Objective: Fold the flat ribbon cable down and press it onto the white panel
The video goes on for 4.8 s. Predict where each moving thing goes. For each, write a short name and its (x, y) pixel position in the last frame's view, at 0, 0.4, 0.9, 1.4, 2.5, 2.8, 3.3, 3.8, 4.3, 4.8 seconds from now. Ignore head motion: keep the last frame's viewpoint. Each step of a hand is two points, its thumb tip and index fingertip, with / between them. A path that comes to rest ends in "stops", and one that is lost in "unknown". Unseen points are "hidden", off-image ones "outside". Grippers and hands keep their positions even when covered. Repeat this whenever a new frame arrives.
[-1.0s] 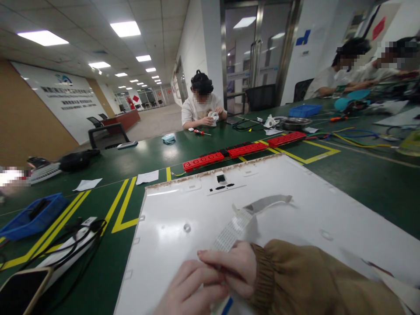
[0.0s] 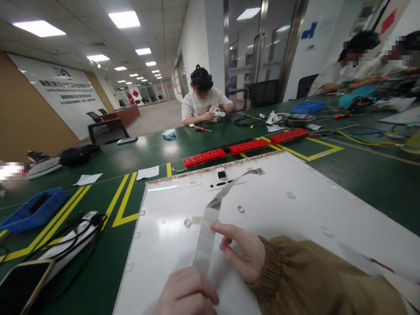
flat gray ribbon cable: (209, 224) (208, 225) (205, 237) (204, 239) (212, 255) (212, 257) (215, 254) (218, 252) (216, 259) (219, 259)
left hand: outside (172, 276)/(198, 267) (195, 247)/(195, 230) (194, 242)/(193, 225) (204, 257)/(210, 249) (206, 276)/(211, 246) (211, 281)/(221, 265) (215, 278)/(225, 268) (215, 269)/(211, 285) (213, 269)/(215, 280)
right hand: (227, 246)/(210, 229) (225, 245)/(210, 227) (224, 259)/(206, 250) (224, 264)/(204, 256) (220, 253)/(219, 248) (219, 255)/(220, 253) (219, 260)/(220, 259) (222, 250)/(214, 221) (214, 265)/(206, 230) (215, 255)/(205, 241)

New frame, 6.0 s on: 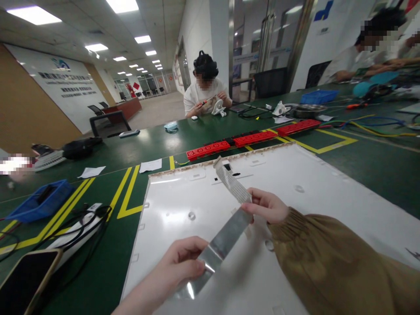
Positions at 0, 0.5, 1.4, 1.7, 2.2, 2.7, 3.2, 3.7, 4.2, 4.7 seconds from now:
flat gray ribbon cable: (239, 221) (240, 212) (230, 219) (229, 219) (229, 221) (229, 226) stops
left hand: (209, 267)/(214, 257) (181, 227)/(200, 227) (181, 220)/(175, 211) (169, 221)/(175, 216) (170, 233)/(173, 226) (175, 236)/(178, 233) (181, 242)/(196, 242) (187, 244)/(204, 248) (186, 245)/(204, 247) (194, 255)/(213, 250)
right hand: (240, 205)/(241, 204) (246, 193)/(250, 198) (240, 216)/(234, 212) (240, 215)/(232, 215) (237, 222)/(235, 220) (236, 231)/(226, 219) (235, 231)/(225, 217) (235, 231)/(225, 218) (236, 231)/(224, 207) (238, 240)/(223, 211)

